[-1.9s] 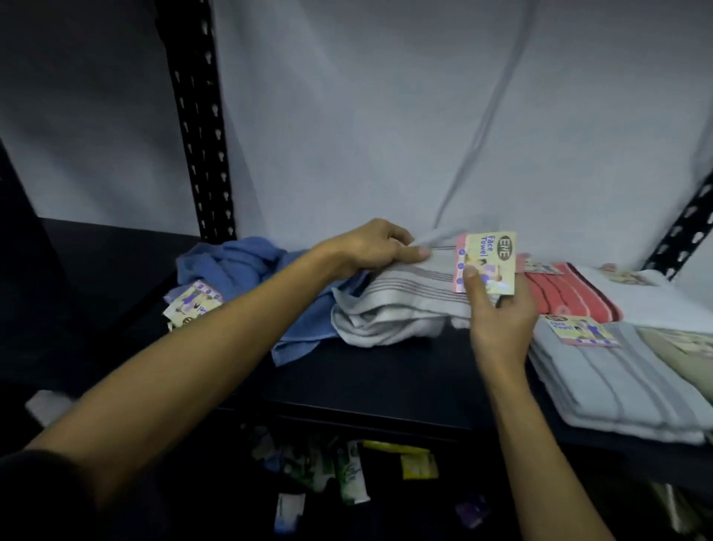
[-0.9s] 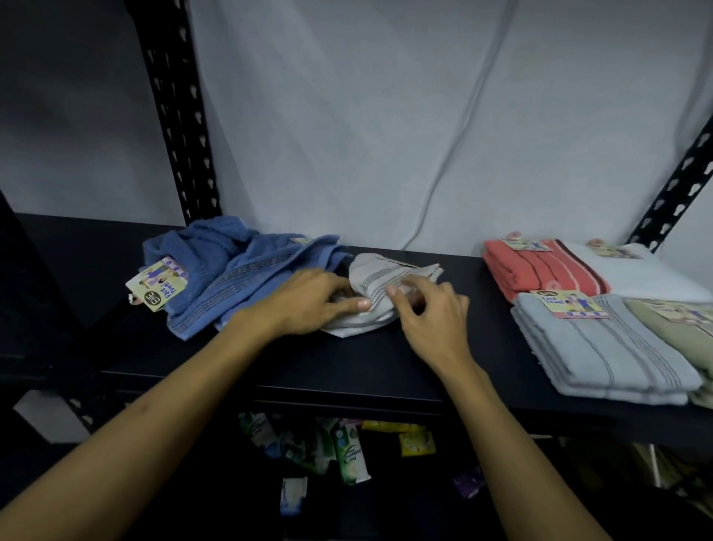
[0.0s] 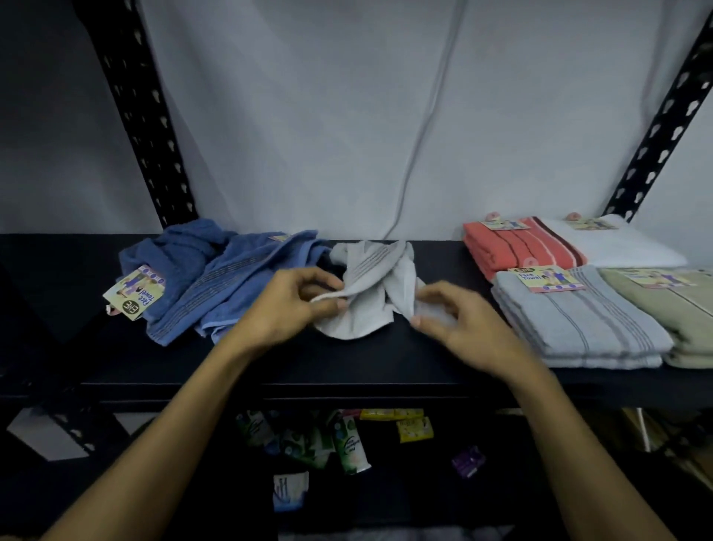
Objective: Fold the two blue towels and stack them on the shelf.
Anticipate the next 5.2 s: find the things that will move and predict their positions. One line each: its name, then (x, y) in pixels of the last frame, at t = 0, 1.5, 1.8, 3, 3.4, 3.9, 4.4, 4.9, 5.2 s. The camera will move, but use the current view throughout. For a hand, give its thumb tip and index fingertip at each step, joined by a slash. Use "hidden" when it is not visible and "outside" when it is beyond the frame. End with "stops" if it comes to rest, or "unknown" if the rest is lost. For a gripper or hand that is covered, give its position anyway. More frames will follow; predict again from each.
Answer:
light grey striped face towel: (371, 288) (371, 279) (370, 278) (387, 262) (404, 241) (386, 217) (399, 205) (387, 303) (390, 323)
left hand: (342, 308)/(341, 294) (352, 322)/(349, 311) (351, 325)/(349, 308) (332, 243)/(324, 245) (312, 250)/(311, 241) (286, 166)/(277, 180) (278, 110)/(274, 122) (350, 229)/(351, 236) (387, 276)/(388, 280)
right hand: (413, 328)/(416, 304) (361, 318)/(359, 315) (361, 317)/(359, 313) (423, 150)/(425, 150) (479, 87)/(480, 94) (494, 110)/(496, 116) (515, 93)/(514, 100) (428, 215)/(434, 218) (397, 278)/(399, 274)

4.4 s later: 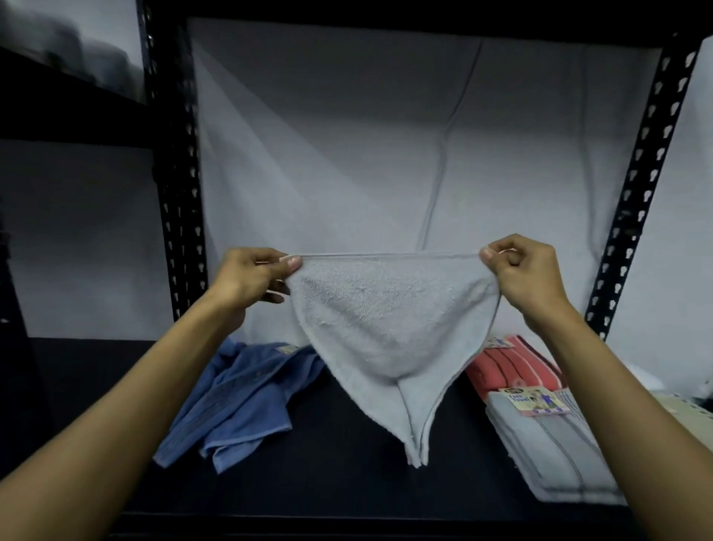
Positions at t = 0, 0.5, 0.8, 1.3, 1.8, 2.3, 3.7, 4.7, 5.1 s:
light grey striped face towel: (396, 335) (386, 427) (389, 451) (372, 421) (380, 445) (394, 436) (360, 430) (408, 284) (389, 386)
left hand: (300, 259)/(296, 267) (353, 353)/(354, 360) (385, 401)/(387, 405) (274, 357)/(282, 367) (349, 381)/(351, 398) (380, 383)/(385, 387) (352, 365)/(355, 343) (362, 209)/(376, 204) (332, 361)/(337, 351)
right hand: (482, 252)/(483, 256) (420, 341)/(426, 345) (394, 404)/(396, 400) (470, 361)/(472, 363) (418, 387)/(427, 393) (407, 389)/(416, 397) (421, 405)/(431, 408) (451, 217)/(454, 215) (399, 378)/(397, 377)

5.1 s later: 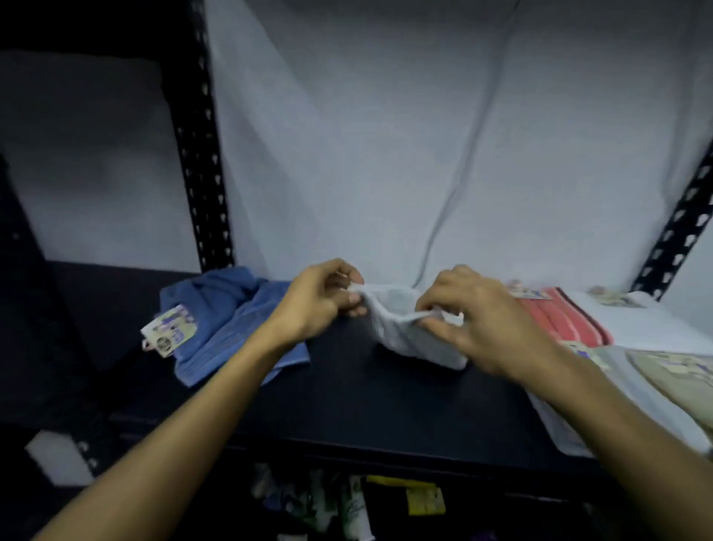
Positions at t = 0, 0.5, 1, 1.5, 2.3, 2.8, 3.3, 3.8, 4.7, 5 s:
light grey striped face towel: (410, 329) (380, 365) (374, 368) (356, 371) (356, 371) (373, 374) (396, 381) (401, 386) (404, 395) (404, 389)
left hand: (352, 300)/(357, 290) (286, 364)/(292, 351) (340, 378)/(337, 344) (419, 357)/(414, 331) (426, 354)/(421, 331) (333, 356)/(317, 328) (343, 387)/(351, 372) (365, 430)/(364, 418) (352, 421)/(357, 409) (341, 402)/(358, 396)
right hand: (421, 320)/(419, 320) (308, 406)/(298, 379) (444, 355)/(457, 369) (444, 351)/(441, 336) (440, 357)/(438, 339) (421, 341)/(430, 323) (403, 344)/(400, 320) (416, 471)/(409, 447) (417, 474)/(419, 448) (406, 443)/(411, 443)

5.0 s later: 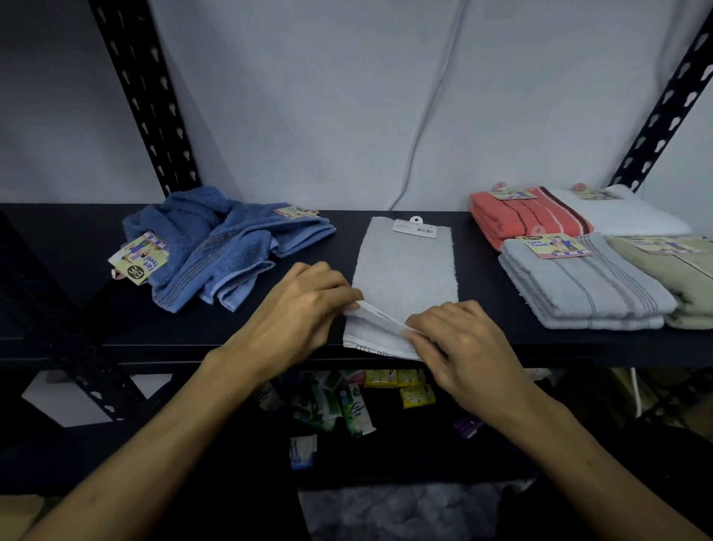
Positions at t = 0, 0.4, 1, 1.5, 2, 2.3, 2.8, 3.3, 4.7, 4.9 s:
light grey striped face towel: (403, 284) (404, 284) (405, 289) (406, 292) (416, 265) (436, 233) (408, 296) (406, 297) (406, 304) (406, 304)
left hand: (341, 304)/(358, 297) (356, 318)/(366, 303) (357, 355)/(362, 327) (349, 340)/(352, 312) (341, 265)/(349, 254) (377, 163)/(373, 168) (359, 254)/(357, 264) (359, 256)/(354, 267) (391, 285)/(388, 263) (392, 314)/(380, 265)
right hand: (409, 331)/(413, 332) (424, 321)/(425, 327) (441, 355)/(428, 336) (463, 369)/(444, 333) (471, 296)/(462, 284) (502, 189)/(497, 181) (443, 259)/(437, 261) (433, 261)/(429, 270) (403, 270)/(403, 262) (404, 303)/(401, 264)

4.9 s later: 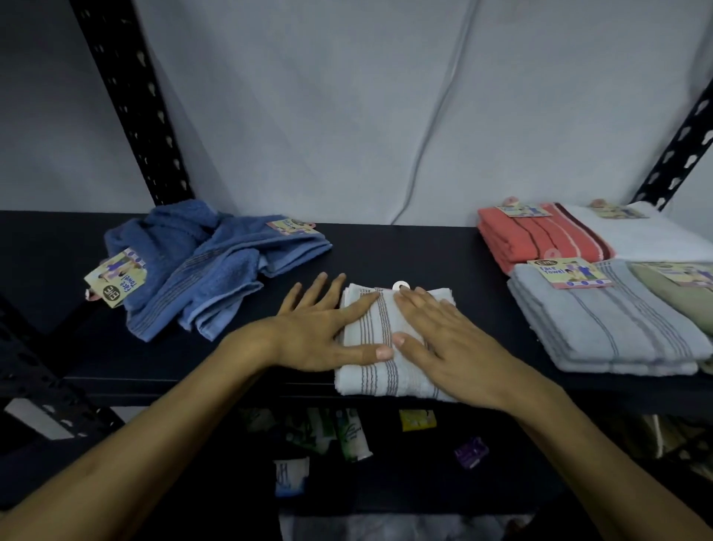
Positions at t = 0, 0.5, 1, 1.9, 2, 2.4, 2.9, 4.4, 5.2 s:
light grey striped face towel: (390, 338) (390, 338) (390, 338) (430, 306) (423, 286) (415, 283) (425, 278) (435, 342) (503, 340)
left hand: (385, 351)/(376, 291) (381, 404)/(372, 283) (408, 324)/(396, 288) (410, 308)/(421, 289) (401, 281)/(414, 269) (448, 221)/(427, 206) (399, 237)/(377, 242) (398, 287)/(388, 278) (508, 253)/(491, 246)
right hand: (399, 338)/(398, 290) (397, 398)/(406, 290) (419, 321)/(415, 291) (453, 338)/(451, 311) (464, 313)/(460, 293) (446, 209)/(458, 188) (464, 241)/(469, 243) (467, 336)/(471, 300) (560, 370)/(579, 377)

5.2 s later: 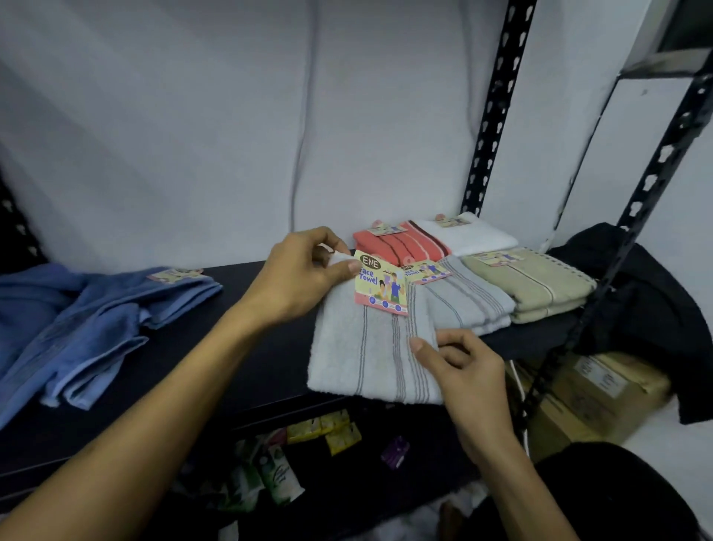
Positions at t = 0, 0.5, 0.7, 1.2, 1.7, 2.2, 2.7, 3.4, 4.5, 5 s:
light grey striped face towel: (373, 332) (447, 270) (450, 284) (438, 294) (436, 289) stops
blue face towel: (89, 329) (89, 329) (89, 329) (89, 329) (89, 329) (89, 329) (89, 329) (89, 329) (246, 305) (256, 309)
left hand: (359, 262)/(347, 259) (401, 240)/(386, 241) (406, 257)/(391, 260) (403, 263)/(402, 270) (399, 261)/(393, 286) (385, 290)/(373, 294) (259, 319)/(241, 308) (155, 338)/(137, 304) (220, 334)/(197, 331) (192, 344)/(183, 339)
right hand: (413, 344)/(429, 346) (482, 248)/(508, 226) (484, 261)/(495, 255) (440, 250)/(440, 238) (423, 271)/(431, 251) (425, 270)/(432, 250) (307, 275)/(319, 252) (185, 292)/(201, 287) (253, 330)/(285, 319) (327, 325)/(337, 324)

